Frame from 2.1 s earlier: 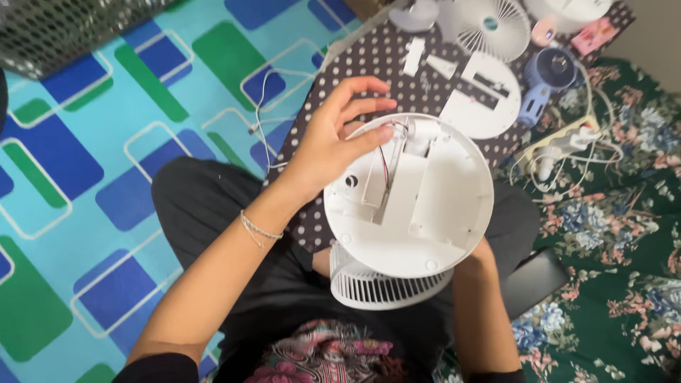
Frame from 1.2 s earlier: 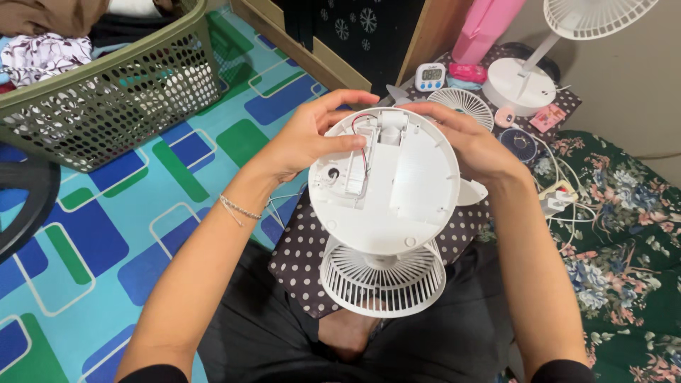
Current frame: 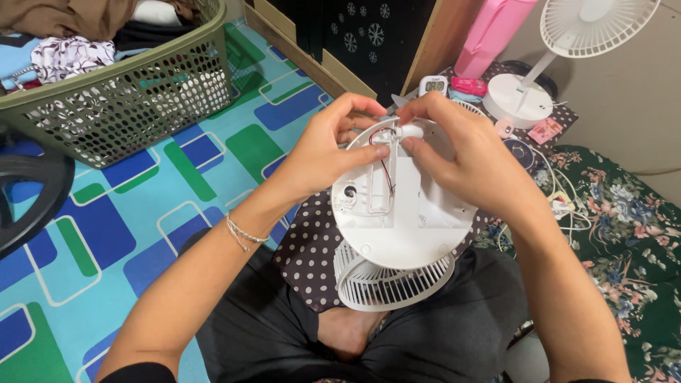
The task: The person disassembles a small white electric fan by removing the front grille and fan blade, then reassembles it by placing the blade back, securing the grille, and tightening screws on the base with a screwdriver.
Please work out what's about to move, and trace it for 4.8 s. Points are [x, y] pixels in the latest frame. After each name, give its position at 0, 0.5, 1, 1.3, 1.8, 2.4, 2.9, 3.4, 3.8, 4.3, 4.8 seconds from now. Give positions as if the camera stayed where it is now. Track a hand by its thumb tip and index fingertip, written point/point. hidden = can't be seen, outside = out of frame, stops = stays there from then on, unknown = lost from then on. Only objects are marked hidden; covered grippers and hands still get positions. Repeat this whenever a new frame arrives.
small white desk fan: [402, 213] [401, 219] [412, 214] [421, 211] [420, 203] [413, 207] [415, 209] [410, 210] [413, 213] [424, 207] [415, 198]
left hand: [387, 155]/[384, 114] [378, 168]/[379, 126] [394, 170]/[386, 130] [404, 167]/[395, 130] [399, 155]/[393, 119] [414, 154]/[416, 126] [410, 167]/[417, 125] [407, 164]/[410, 126] [414, 167]/[417, 130] [430, 168]/[434, 125] [417, 145]/[421, 110]
right hand: [406, 145]/[409, 118] [409, 153]/[411, 129] [440, 163]/[436, 127] [452, 168]/[451, 129] [443, 152]/[444, 121] [435, 161]/[437, 136] [447, 166]/[436, 126] [440, 169]/[439, 126] [442, 173]/[447, 138] [457, 164]/[452, 139] [433, 143]/[425, 123]

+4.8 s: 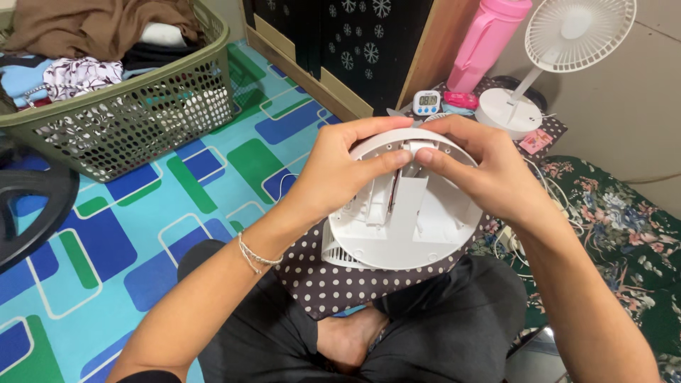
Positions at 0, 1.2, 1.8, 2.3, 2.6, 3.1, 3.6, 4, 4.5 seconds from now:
small white desk fan: [404, 206] [397, 223] [352, 199] [363, 229] [370, 237] [382, 234] [379, 228] [355, 249] [308, 242]
left hand: [405, 156]/[408, 124] [402, 172]/[405, 138] [291, 153]/[293, 141] [291, 204]/[287, 189] [291, 206]/[297, 198] [302, 221]/[303, 202] [320, 220]/[313, 208] [269, 248]/[268, 228] [228, 242]/[237, 232]
right hand: [420, 153]/[413, 135] [410, 149]/[413, 148] [436, 197]/[415, 194] [438, 218]/[436, 222] [447, 221]/[444, 220] [470, 215]/[465, 197] [456, 214]/[454, 189] [483, 184]/[482, 176] [424, 221]/[428, 215]

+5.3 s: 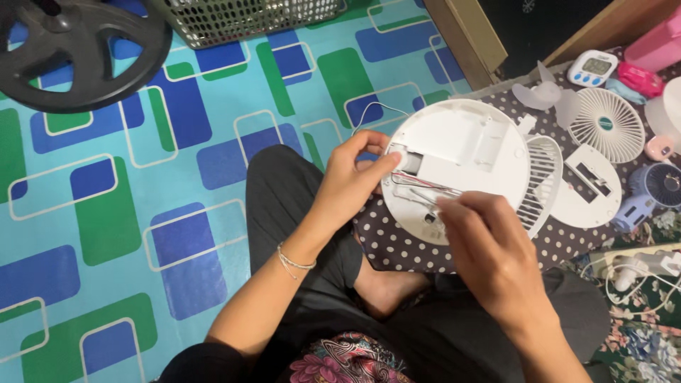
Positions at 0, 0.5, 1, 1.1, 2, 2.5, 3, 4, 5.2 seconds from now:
small white desk fan: [468, 168] [466, 164] [474, 163] [475, 164] [479, 171] [479, 169] [479, 164] [481, 180] [473, 178]
black-handled screwdriver: [443, 206] [438, 192] [447, 190] [451, 193] [458, 198] [449, 194] [451, 195] [466, 166] [483, 152]
left hand: [397, 156]/[392, 146] [407, 159]/[398, 149] [414, 167]/[406, 149] [415, 170]/[408, 148] [418, 191]/[417, 142] [419, 186]/[419, 139] [416, 191]/[425, 137] [421, 180]/[426, 126] [425, 183]/[430, 125]
right hand: [451, 221]/[446, 201] [446, 214]/[432, 189] [448, 204]/[444, 186] [454, 203]/[452, 186] [458, 215]/[454, 195] [449, 220]/[441, 196] [452, 204]/[451, 189] [454, 170]/[476, 148] [483, 151]/[508, 125]

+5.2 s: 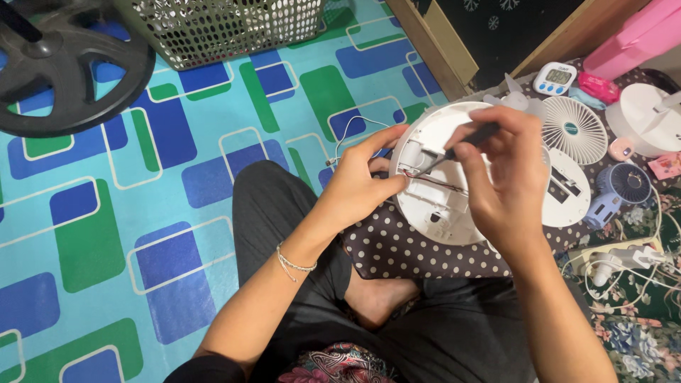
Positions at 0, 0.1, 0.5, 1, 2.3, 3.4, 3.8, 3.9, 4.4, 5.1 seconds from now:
small white desk fan: [451, 176] [452, 177] [468, 161] [469, 158] [475, 164] [448, 194] [451, 206] [461, 210] [484, 215] [447, 208]
black-handled screwdriver: [458, 149] [470, 156] [452, 174] [438, 178] [458, 189] [569, 205] hidden hidden hidden [545, 203]
left hand: [406, 183]/[407, 127] [407, 182]/[406, 126] [410, 179]/[409, 127] [410, 179]/[408, 127] [403, 178]/[413, 129] [390, 194]/[384, 149] [393, 212]/[390, 161] [398, 220]/[400, 167] [407, 275]/[422, 268] [390, 283]/[413, 283]
right hand: [458, 149]/[478, 123] [464, 156]/[488, 132] [448, 174]/[474, 157] [430, 175]/[452, 163] [446, 184]/[478, 176] [565, 215]/[573, 213] [545, 222]/[558, 205] [564, 222]/[576, 206] [564, 265]/[612, 259] [483, 241]/[510, 221]

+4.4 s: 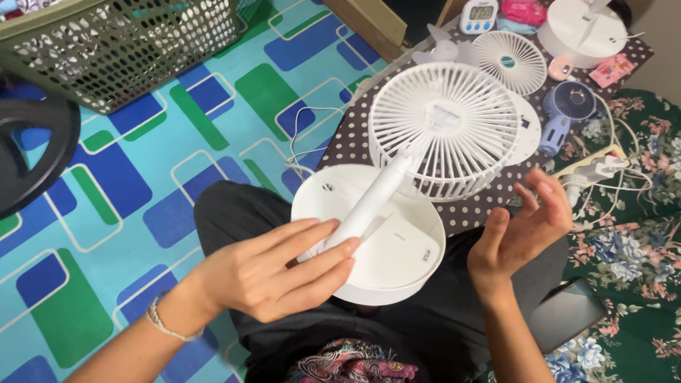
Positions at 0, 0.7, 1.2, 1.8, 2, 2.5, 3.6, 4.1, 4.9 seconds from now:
small white desk fan: [402, 179] [391, 173] [381, 149] [367, 127] stops
black-handled screwdriver: hidden [476, 144] [476, 144] [476, 144] [482, 138] [499, 144] [501, 151] [493, 158] [394, 237]
left hand: [330, 264]/[340, 254] [345, 265]/[364, 260] [362, 239]/[386, 220] [378, 237]/[388, 206] [399, 192]/[409, 170] [447, 122]/[452, 111] [444, 117]/[449, 114] [461, 153]/[460, 148] [372, 236]/[374, 202]
right hand: [500, 204]/[543, 186] [433, 196]/[456, 168] [405, 152]/[430, 122] [433, 133]/[446, 113] [471, 146]/[484, 133] [486, 155]/[493, 150] [486, 157]/[493, 154] [487, 160]/[493, 159] [399, 240]/[391, 223]

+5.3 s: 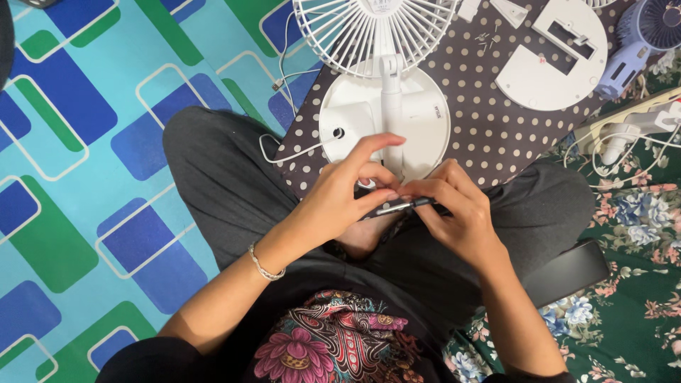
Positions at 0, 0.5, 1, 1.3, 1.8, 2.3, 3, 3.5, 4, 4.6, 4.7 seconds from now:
small white desk fan: [387, 72] [389, 71] [392, 61] [391, 51] [397, 53] [397, 62] [404, 70] [405, 66] [393, 62] [405, 67] [402, 69]
black-handled screwdriver: [413, 204] [438, 173] outside outside outside outside [426, 162] [411, 154] [415, 139] [466, 156] [450, 171]
tiny metal screw: [378, 212] [406, 168] hidden hidden hidden hidden [393, 166] [373, 158] [388, 162] [409, 169] [413, 170]
left hand: [394, 197]/[399, 137] [402, 143]/[379, 111] [408, 130]/[399, 106] [401, 121]/[396, 110] [397, 106]/[388, 100] [397, 108]/[375, 76] [402, 103]/[374, 64] [403, 102]/[376, 70] [373, 135]/[375, 116] [400, 188]/[400, 161] [400, 188]/[401, 156]
right hand: [414, 197]/[409, 185] [428, 171]/[435, 165] outside outside outside outside [427, 168]/[427, 155] [406, 168]/[413, 162] [411, 164]/[415, 156] [469, 168]/[479, 150] [459, 181]/[461, 165]

